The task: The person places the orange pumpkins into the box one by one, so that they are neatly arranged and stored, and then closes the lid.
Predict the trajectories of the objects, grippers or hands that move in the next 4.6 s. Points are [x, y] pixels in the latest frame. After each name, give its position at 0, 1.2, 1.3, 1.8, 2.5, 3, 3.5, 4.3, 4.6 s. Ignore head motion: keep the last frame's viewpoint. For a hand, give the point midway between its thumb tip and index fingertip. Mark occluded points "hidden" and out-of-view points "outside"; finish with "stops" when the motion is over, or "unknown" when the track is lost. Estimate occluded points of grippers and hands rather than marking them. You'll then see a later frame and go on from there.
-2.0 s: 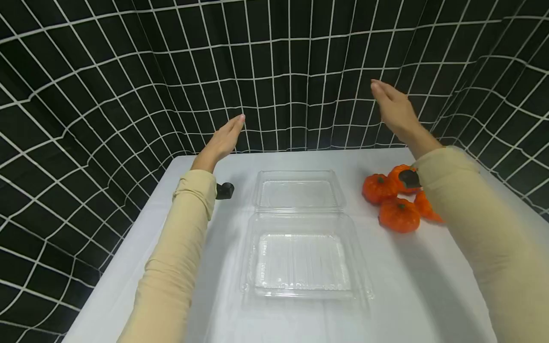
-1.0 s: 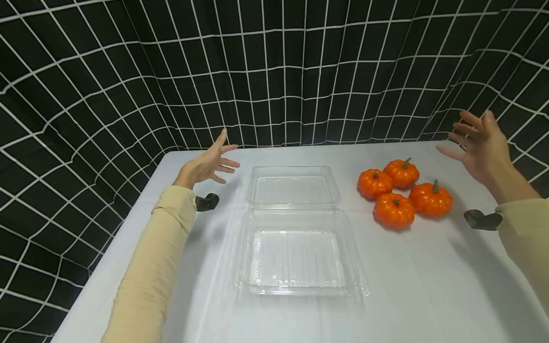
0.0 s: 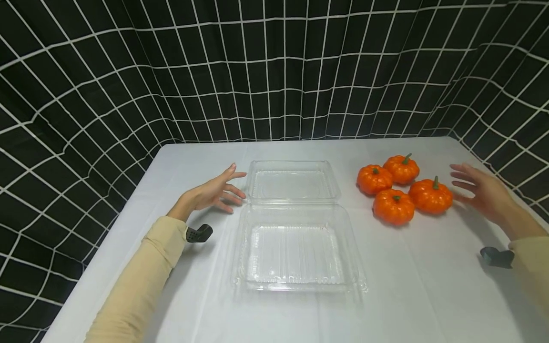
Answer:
small orange pumpkin: [431, 196] [429, 194] [431, 192] [441, 164] [416, 141] [379, 143] [341, 154] [292, 176] [285, 189]
clear plastic hinged box: [296, 227] [300, 223] [300, 220] [299, 210] stops
left hand: [246, 169] [265, 195] [266, 192] [266, 185] stops
right hand: [458, 166] [443, 184] [444, 181] [455, 157] [430, 133] [390, 136] [349, 148] [298, 172] [290, 185]

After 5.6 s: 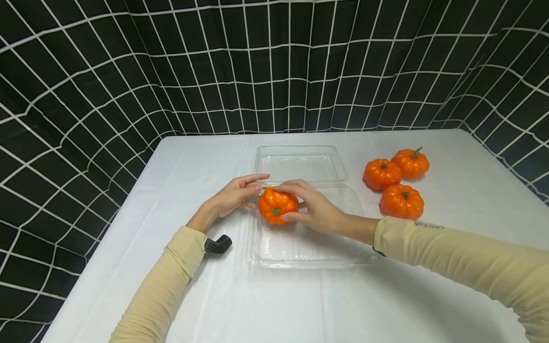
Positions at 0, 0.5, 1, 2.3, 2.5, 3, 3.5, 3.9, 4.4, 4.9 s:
right hand: [284, 204] [285, 207] [285, 205] [303, 182] [314, 169] [361, 137] [417, 129] [444, 137] [427, 165] [412, 182]

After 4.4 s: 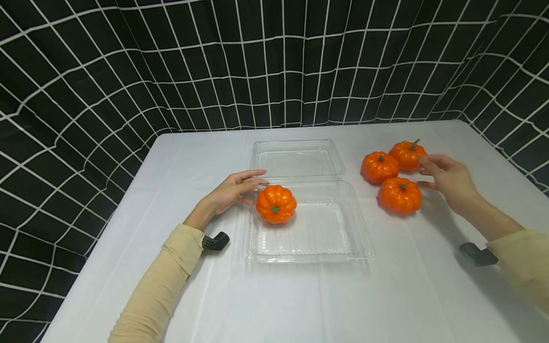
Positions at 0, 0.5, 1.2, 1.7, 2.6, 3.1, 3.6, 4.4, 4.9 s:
small orange pumpkin: [400, 195] [400, 195] [411, 201] [419, 202] [408, 184] [399, 182] [388, 179] [367, 172] [356, 171]
right hand: [424, 158] [409, 175] [422, 187] [428, 191] [424, 171] [413, 173] [411, 171] [386, 167] [372, 167]

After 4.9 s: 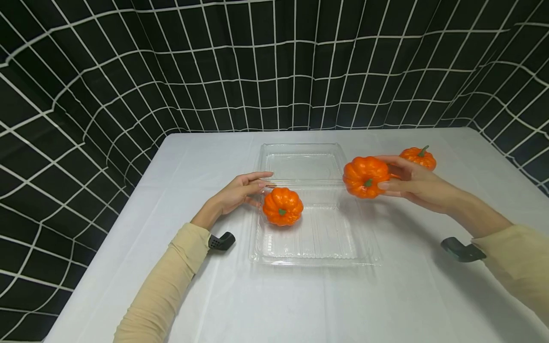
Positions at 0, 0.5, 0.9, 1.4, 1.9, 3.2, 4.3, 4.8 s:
small orange pumpkin: [366, 177] [346, 187] [332, 195] [318, 212] [304, 225] [289, 237] [283, 236] [282, 236]
right hand: [380, 173] [359, 183] [344, 192] [329, 206] [315, 220] [300, 232] stops

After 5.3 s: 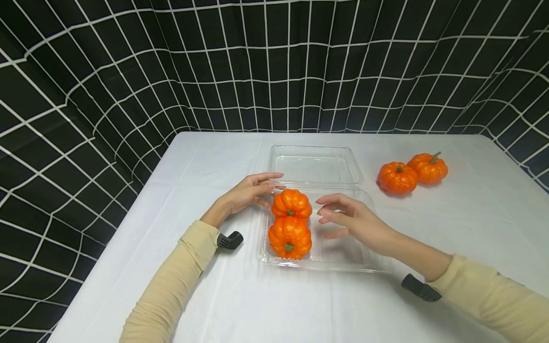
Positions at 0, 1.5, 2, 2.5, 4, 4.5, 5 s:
small orange pumpkin: [428, 169] [428, 169] [428, 169] [428, 169] [428, 169] [430, 168] [441, 153]
right hand: [325, 209] [427, 162] [457, 156] [473, 157] [446, 159] [446, 161] [458, 147]

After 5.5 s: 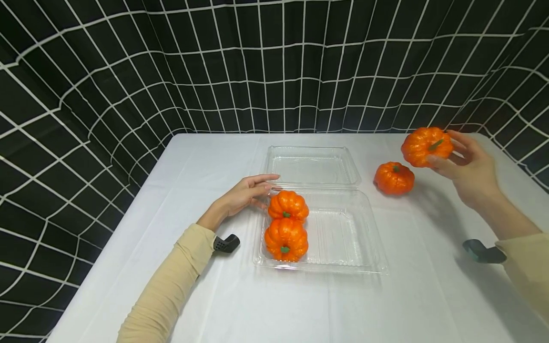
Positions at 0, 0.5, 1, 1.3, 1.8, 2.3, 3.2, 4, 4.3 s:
small orange pumpkin: [427, 147] [405, 155] [382, 167] [371, 174] [348, 187] [334, 196] [329, 203] [329, 209] [329, 210]
right hand: [443, 141] [423, 150] [397, 164] [385, 171] [363, 186] [347, 196] [338, 204] stops

